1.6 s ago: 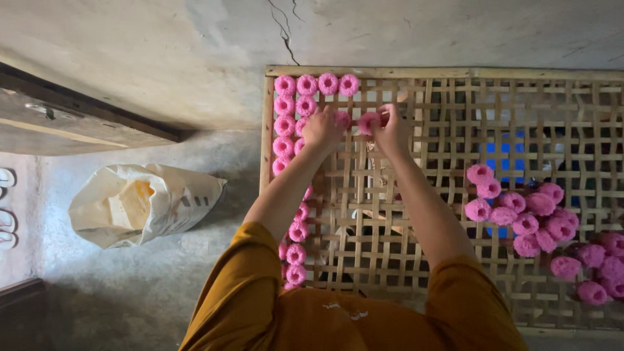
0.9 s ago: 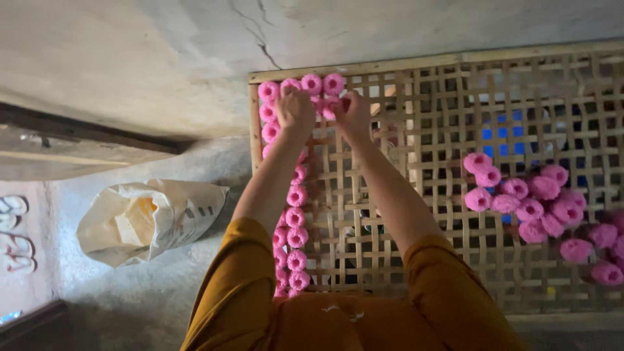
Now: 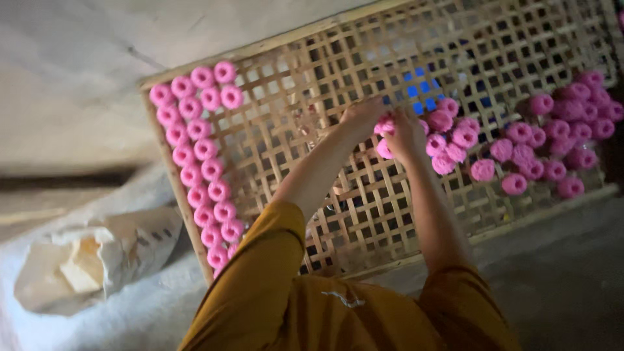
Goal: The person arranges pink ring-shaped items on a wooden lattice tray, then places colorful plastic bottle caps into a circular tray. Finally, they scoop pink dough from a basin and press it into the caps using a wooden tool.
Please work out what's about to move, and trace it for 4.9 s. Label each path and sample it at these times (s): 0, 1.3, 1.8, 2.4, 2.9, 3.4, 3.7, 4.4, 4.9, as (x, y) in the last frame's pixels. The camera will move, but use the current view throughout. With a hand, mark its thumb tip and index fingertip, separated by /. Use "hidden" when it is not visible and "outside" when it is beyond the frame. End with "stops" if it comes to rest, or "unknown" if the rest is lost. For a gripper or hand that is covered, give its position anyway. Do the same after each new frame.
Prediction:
pink ring: (384, 127) (219, 120) (221, 121) stops
pink ring: (385, 148) (385, 148) (385, 148) (395, 149) (298, 143) (237, 140) (236, 139) (234, 142) (232, 145)
pink ring: (406, 139) (406, 139) (406, 139) (413, 161) (339, 156) (252, 137) (246, 138) (251, 139) (251, 139)
left hand: (379, 126)/(384, 115) (214, 94)/(219, 82) (238, 119)/(240, 103) (393, 154)/(396, 134) (302, 143)/(298, 134) (234, 133)/(232, 128) (235, 141)/(230, 128) (250, 134)/(247, 130) (317, 163)/(318, 148)
right hand: (388, 130)/(388, 116) (228, 81)/(241, 80) (285, 111)/(287, 99) (420, 153)/(418, 152) (336, 149)/(347, 139) (249, 125)/(257, 119) (241, 124)/(255, 121) (237, 109)/(241, 101) (439, 128)/(450, 115)

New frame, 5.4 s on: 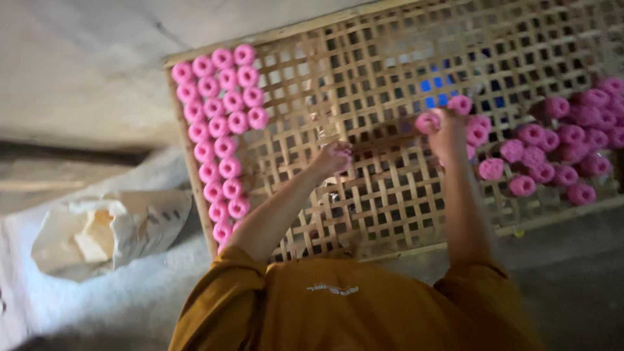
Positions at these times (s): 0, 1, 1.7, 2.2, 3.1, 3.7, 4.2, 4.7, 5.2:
pink ring: (341, 156) (249, 143) (242, 143) stops
pink ring: (427, 123) (273, 137) (262, 138) stops
pink ring: (459, 105) (459, 105) (459, 105) (447, 106) (253, 166) (253, 157) (250, 162) stops
pink ring: hidden hidden hidden hidden (461, 120) (281, 152) (267, 159) stops
pink ring: hidden hidden hidden hidden hidden (450, 159) (450, 159) (450, 159) (471, 167)
left hand: (351, 154)/(352, 146) (251, 144)/(250, 136) (235, 143)/(232, 132) (331, 150)/(333, 133) (252, 165)/(244, 153) (251, 155)/(247, 146) (248, 157)/(245, 148) (327, 166)/(330, 154) (436, 136)/(453, 124)
right hand: (424, 120)/(424, 118) (269, 129)/(275, 125) (300, 115)/(308, 108) (442, 100)/(451, 100) (458, 113)/(476, 104) (282, 147)/(291, 137) (268, 151)/(277, 136) (480, 135)/(485, 140) (478, 164)/(493, 155)

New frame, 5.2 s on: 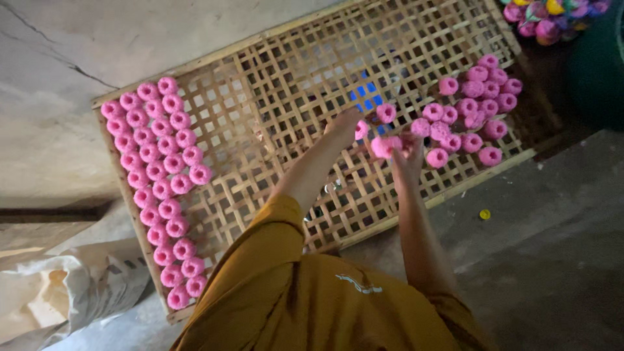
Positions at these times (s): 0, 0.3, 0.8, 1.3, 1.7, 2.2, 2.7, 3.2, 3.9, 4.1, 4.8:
pink ring: (360, 129) (349, 135) (196, 200) (187, 200) stops
pink ring: (384, 146) (368, 156) (240, 182) (208, 190) stops
pink ring: hidden hidden (366, 150) (366, 150) (366, 150) (370, 154) (284, 199) (211, 217) (200, 216) (195, 219) (195, 219)
pink ring: (386, 113) (386, 113) (386, 113) (386, 113) (386, 113) (386, 113) (384, 111) (242, 189) (216, 206) stops
left hand: (356, 128)/(369, 116) (352, 135)/(347, 119) (198, 196)/(189, 186) (191, 193)/(184, 187) (179, 197)/(179, 191) (294, 187)/(296, 178) (281, 197)/(277, 187) (214, 216)/(206, 209) (205, 213)/(197, 204) (194, 216)/(186, 207) (381, 159)/(379, 140)
right hand: (390, 144)/(401, 133) (370, 157)/(378, 143) (240, 178)/(238, 165) (208, 177)/(213, 172) (235, 167)/(242, 159) (361, 146)/(372, 135) (384, 103)/(391, 95) (249, 186)/(247, 177) (226, 196)/(228, 189) (231, 198)/(234, 186) (451, 145)/(458, 132)

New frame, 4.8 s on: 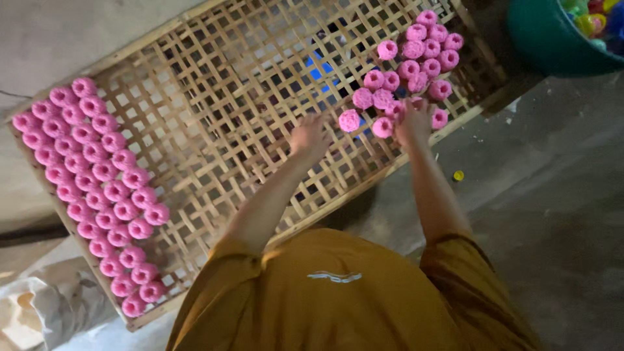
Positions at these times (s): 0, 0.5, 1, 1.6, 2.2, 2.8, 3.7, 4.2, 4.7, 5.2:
pink ring: (349, 120) (315, 140) (182, 226) (170, 236) (160, 241) (149, 245) stops
pink ring: (383, 127) (364, 141) (218, 206) (200, 220) (178, 227) (167, 231) stops
pink ring: (363, 98) (363, 98) (363, 98) (363, 98) (363, 98) (363, 98) (275, 139) (161, 254) (172, 254) (163, 263)
pink ring: hidden (382, 124) (382, 124) (382, 124) (382, 124) (384, 126) (325, 166) (209, 231) (189, 240) (178, 248)
left hand: (330, 136)/(326, 116) (315, 143)/(311, 124) (207, 232)/(190, 222) (176, 232)/(169, 227) (166, 236)/(156, 230) (293, 164)/(293, 153) (275, 131)/(280, 127) (167, 253)/(163, 236) (177, 251)/(168, 246) (157, 263)/(151, 255)
right hand: (400, 112)/(404, 97) (366, 139)/(374, 128) (228, 202)/(225, 189) (211, 213)/(211, 205) (188, 222)/(193, 212) (385, 119)/(394, 111) (331, 163)/(332, 157) (218, 221)/(219, 215) (198, 227)/(203, 221) (243, 190)/(248, 176)

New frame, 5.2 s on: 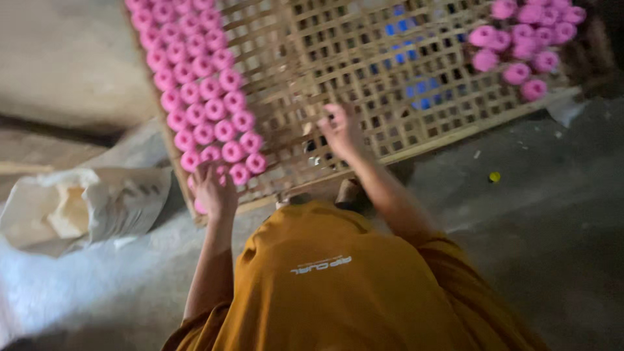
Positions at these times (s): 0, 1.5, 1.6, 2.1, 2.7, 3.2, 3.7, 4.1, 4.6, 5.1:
pink ring: hidden (322, 145) (285, 168) (246, 192) (238, 195) stops
pink ring: hidden (346, 134) (320, 153) (265, 181) (256, 187) stops
left hand: (227, 173)/(223, 164) (324, 154)/(317, 141) (291, 174)/(282, 162) (249, 194)/(239, 184) (236, 199)/(229, 192) (245, 202)/(238, 189) (235, 206)/(232, 198) (236, 207)/(228, 195) (220, 205)/(208, 185) (188, 184)/(188, 179)
right hand: (322, 122)/(328, 110) (339, 146)/(335, 137) (321, 158)/(314, 146) (269, 179)/(270, 171) (276, 168)/(275, 165) (272, 157)/(275, 151) (270, 161)/(270, 148) (248, 190)/(246, 180) (236, 177)/(232, 168) (229, 176)/(217, 164)

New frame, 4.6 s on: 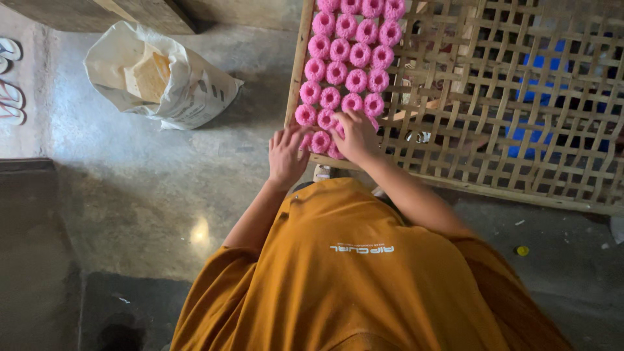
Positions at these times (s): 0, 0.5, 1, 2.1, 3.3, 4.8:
pink ring: hidden hidden outside outside (496, 7) outside
left hand: (306, 149)/(308, 125) (285, 113)/(285, 108) (271, 101)/(283, 112) (610, 123)/(619, 114) outside outside
right hand: (333, 131)/(335, 120) (328, 126)/(326, 109) (520, 168)/(535, 163) outside (491, 11)/(491, 6) outside

